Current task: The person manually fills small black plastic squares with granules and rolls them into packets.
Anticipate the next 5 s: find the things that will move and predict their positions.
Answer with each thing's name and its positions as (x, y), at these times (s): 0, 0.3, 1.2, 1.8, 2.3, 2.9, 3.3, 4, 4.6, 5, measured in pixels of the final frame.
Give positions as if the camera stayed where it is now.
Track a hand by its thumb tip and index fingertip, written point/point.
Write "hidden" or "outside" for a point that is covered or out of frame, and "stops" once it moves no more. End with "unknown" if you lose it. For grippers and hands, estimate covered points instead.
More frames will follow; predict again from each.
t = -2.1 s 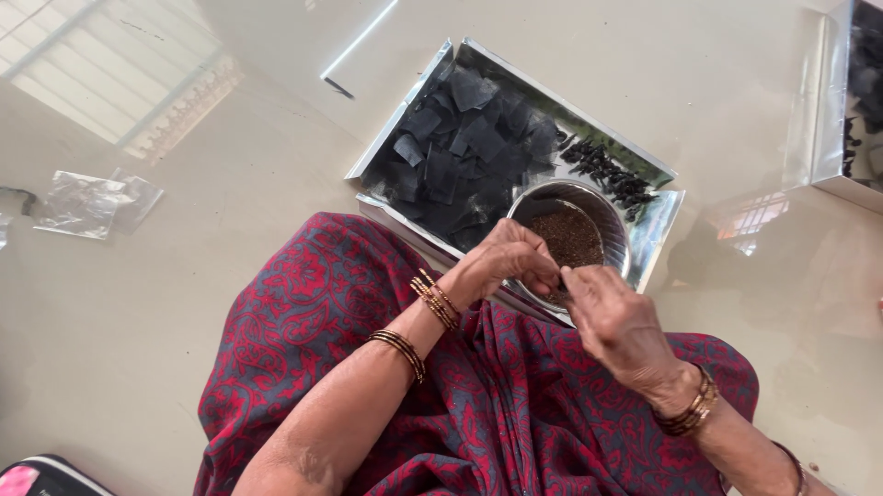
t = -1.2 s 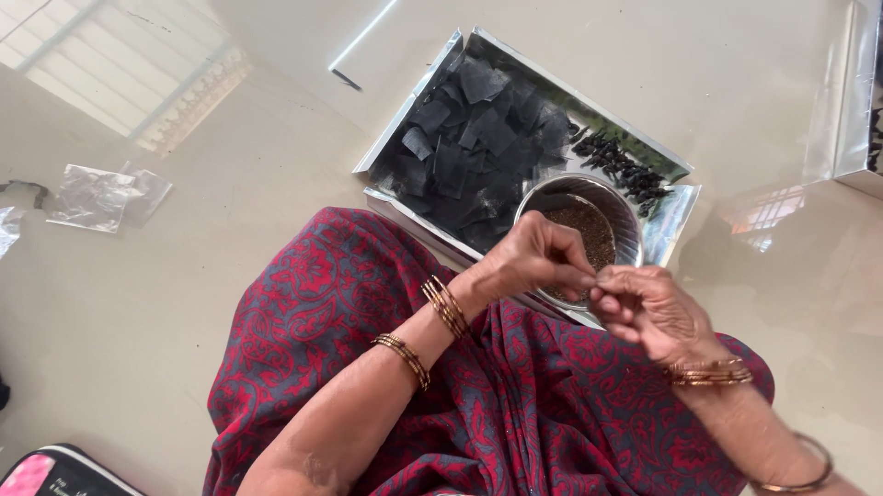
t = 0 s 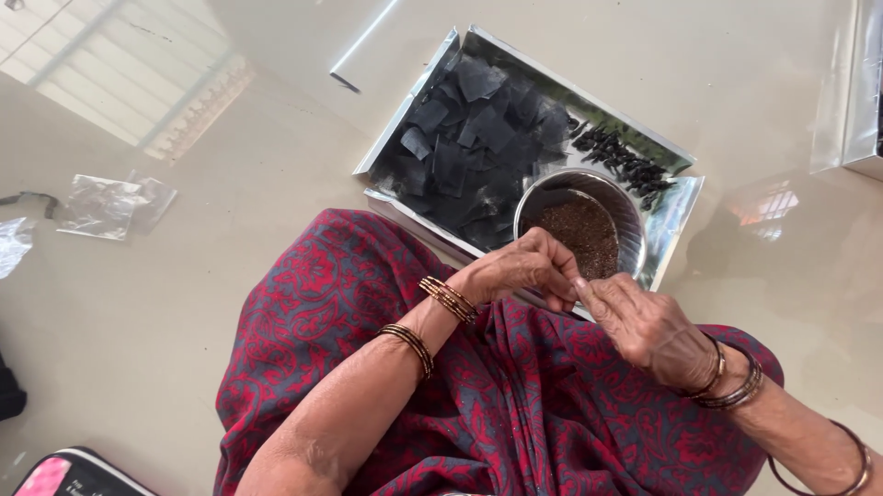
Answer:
small rolled black plastic packet: (575, 289) (581, 297) (581, 287) (590, 280) (585, 284) (587, 278) (588, 272) (577, 292) (583, 290) (588, 289)
left hand: (575, 294)/(571, 297) (575, 296)/(572, 299) (571, 281)/(572, 277) (578, 278)/(587, 272) (574, 281)/(577, 273) (572, 290)/(580, 282) (575, 266)/(567, 274) (572, 292)/(566, 299) (578, 289)/(577, 285) (576, 287)/(580, 288)
right hand: (612, 319)/(580, 275) (610, 319)/(589, 287) (589, 293)/(592, 288) (604, 276)/(601, 289) (603, 300)/(600, 291) (601, 278)/(594, 288) (602, 288)/(605, 256) (615, 323)/(589, 291) (595, 286)/(588, 295) (603, 304)/(598, 288)

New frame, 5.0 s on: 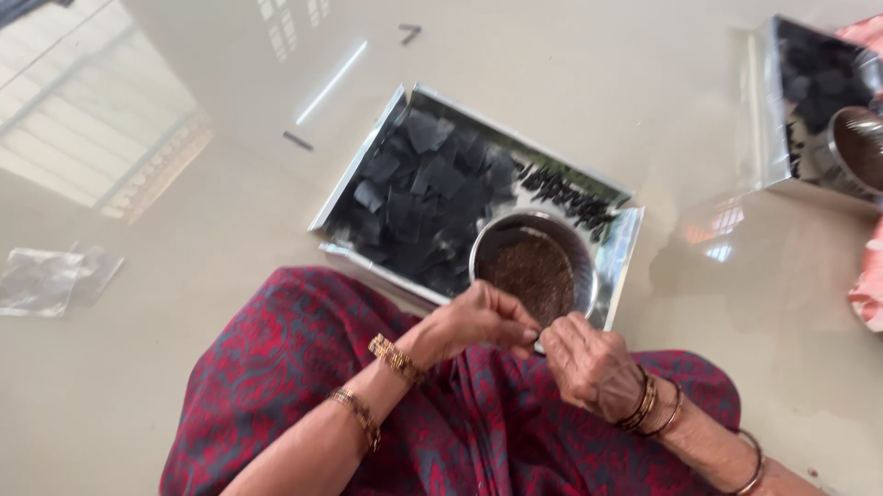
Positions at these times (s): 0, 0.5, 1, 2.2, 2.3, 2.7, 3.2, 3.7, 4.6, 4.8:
small black plastic square wrapper: hidden hidden hidden hidden hidden (427, 245) (485, 261) (503, 272) stops
left hand: (528, 335)/(532, 334) (529, 325)/(546, 304) (417, 233)/(413, 227) (447, 283)/(444, 271) (449, 280)/(437, 270) (417, 234)/(418, 235) (473, 264)/(470, 239) (483, 261)/(491, 265) (487, 271)/(492, 284) (485, 272)/(486, 281)
right hand: (553, 351)/(546, 337) (553, 296)/(548, 307) (617, 236)/(613, 238) (614, 219)/(615, 220) (607, 220)/(609, 218) (533, 259)/(527, 257) (496, 256)/(488, 257) (511, 259)/(508, 270) (486, 297)/(500, 290) (489, 301)/(493, 296)

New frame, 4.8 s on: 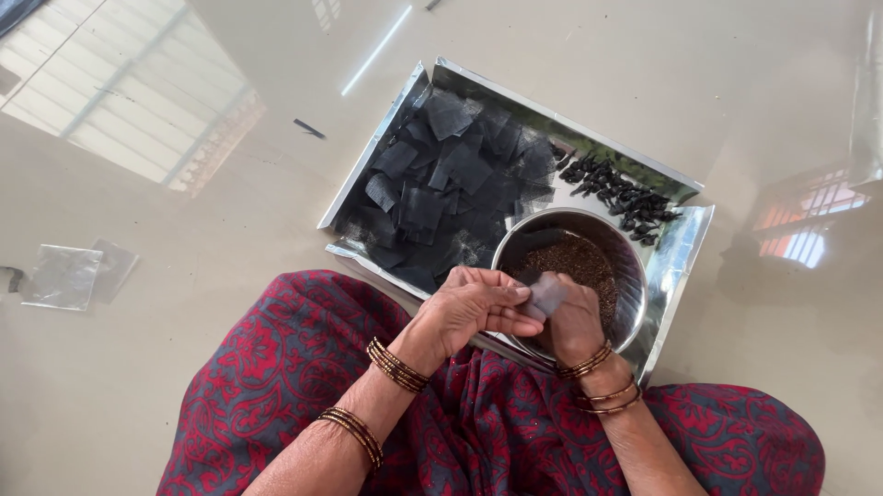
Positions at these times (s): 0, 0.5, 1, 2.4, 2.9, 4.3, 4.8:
left hand: (520, 285)/(522, 296) (525, 289)/(524, 294) (537, 295)/(543, 298) (531, 298)/(537, 304) (529, 296)/(532, 301) (522, 275)/(527, 299) (527, 292)/(525, 295)
right hand: (529, 310)/(533, 305) (578, 280)/(571, 275) (557, 309)/(552, 292) (551, 310)/(554, 296) (582, 293)/(582, 287) (572, 300)/(569, 299) (570, 303)/(564, 297)

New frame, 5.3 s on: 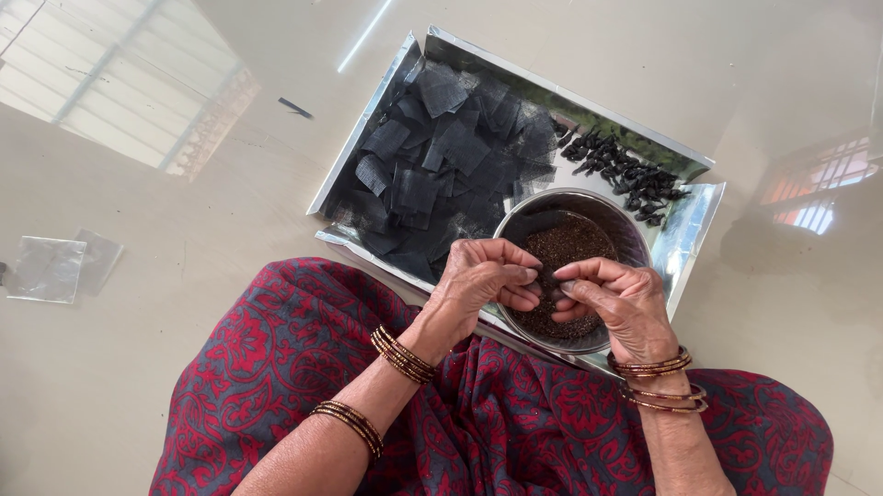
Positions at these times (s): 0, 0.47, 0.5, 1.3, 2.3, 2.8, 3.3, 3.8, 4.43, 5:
small black plastic square wrapper: (548, 281) (551, 277) (551, 275) (551, 278) (544, 273) (546, 276) (544, 273) (541, 274) (543, 264) (565, 285)
left hand: (532, 269)/(536, 267) (524, 267)/(534, 264) (523, 267)/(534, 263) (529, 284)/(535, 269) (529, 275)/(537, 263) (537, 273)/(541, 267) (535, 271)/(535, 265) (530, 270)/(530, 260) (534, 252)/(531, 238) (557, 288)/(554, 279)
right hand: (569, 285)/(561, 274) (565, 305)/(560, 272) (565, 305)/(560, 270) (575, 280)/(566, 277) (552, 276)/(545, 260) (548, 293)/(552, 247) (544, 288)/(542, 266) (545, 287)/(537, 265) (558, 265)/(554, 263) (570, 279)/(562, 276)

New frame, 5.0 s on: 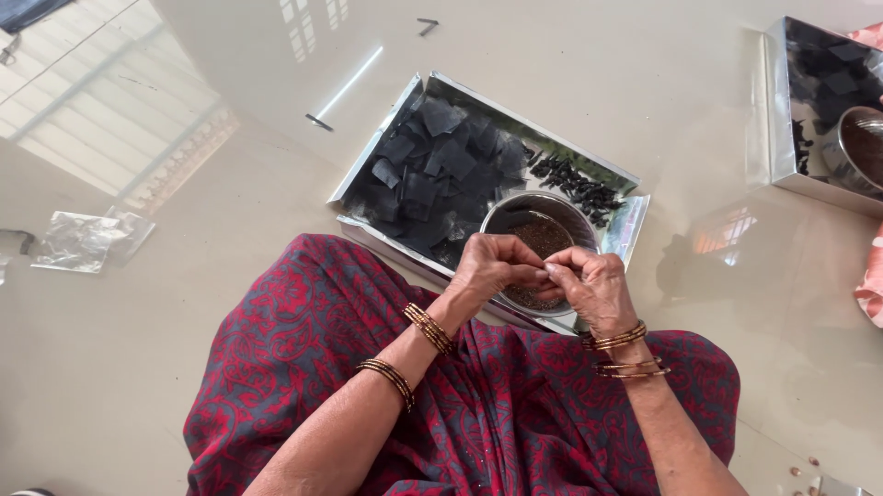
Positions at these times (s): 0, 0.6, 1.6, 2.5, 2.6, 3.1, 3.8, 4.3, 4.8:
small black plastic square wrapper: (545, 271) (539, 280) hidden hidden hidden hidden (545, 323) (562, 316) (561, 318)
left hand: (540, 272)/(537, 266) (533, 271)/(528, 272) (557, 334)/(553, 327) (541, 325)/(541, 317) (534, 326)/(539, 322) (528, 338)/(528, 331) (545, 303)/(543, 315) (556, 313)/(557, 306) (562, 314)/(567, 309)
right hand: (549, 267)/(542, 265) (537, 295)/(529, 272) (581, 309)/(579, 327) (584, 351)/(559, 318) (588, 364)/(555, 323) (564, 361)/(549, 339) (557, 337)/(561, 328) (571, 312)/(565, 325) (583, 305)/(582, 324)

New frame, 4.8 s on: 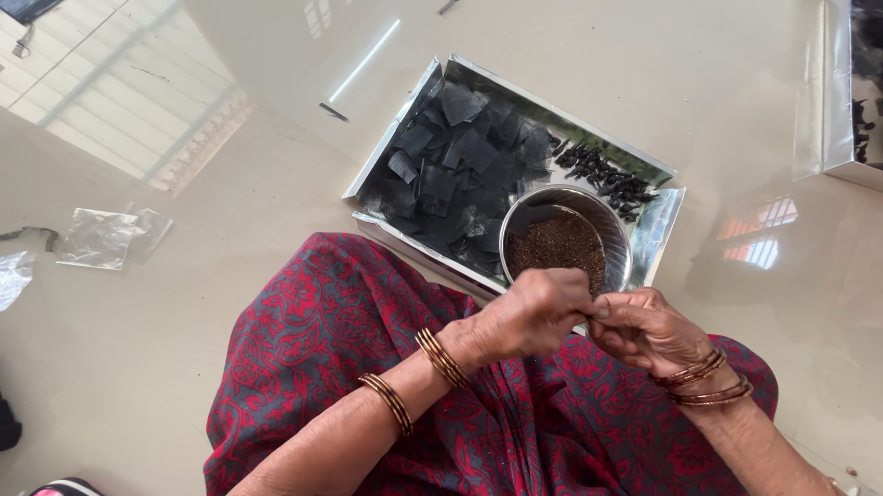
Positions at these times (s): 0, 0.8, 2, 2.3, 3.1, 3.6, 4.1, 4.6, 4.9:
left hand: (581, 319)/(587, 313) (569, 314)/(570, 308) (575, 329)/(578, 324) (578, 328)/(578, 320) (577, 325)/(581, 320) (579, 317)/(587, 313) (568, 255)/(568, 232) (660, 232)/(653, 218) unknown
right hand: (604, 306)/(602, 326) (590, 350)/(587, 328) (601, 343)/(595, 323) (594, 325)/(586, 338) (598, 354)/(597, 341) (598, 318)/(599, 337) (640, 230)/(633, 248) (625, 208)/(632, 217) (622, 203)/(631, 216)

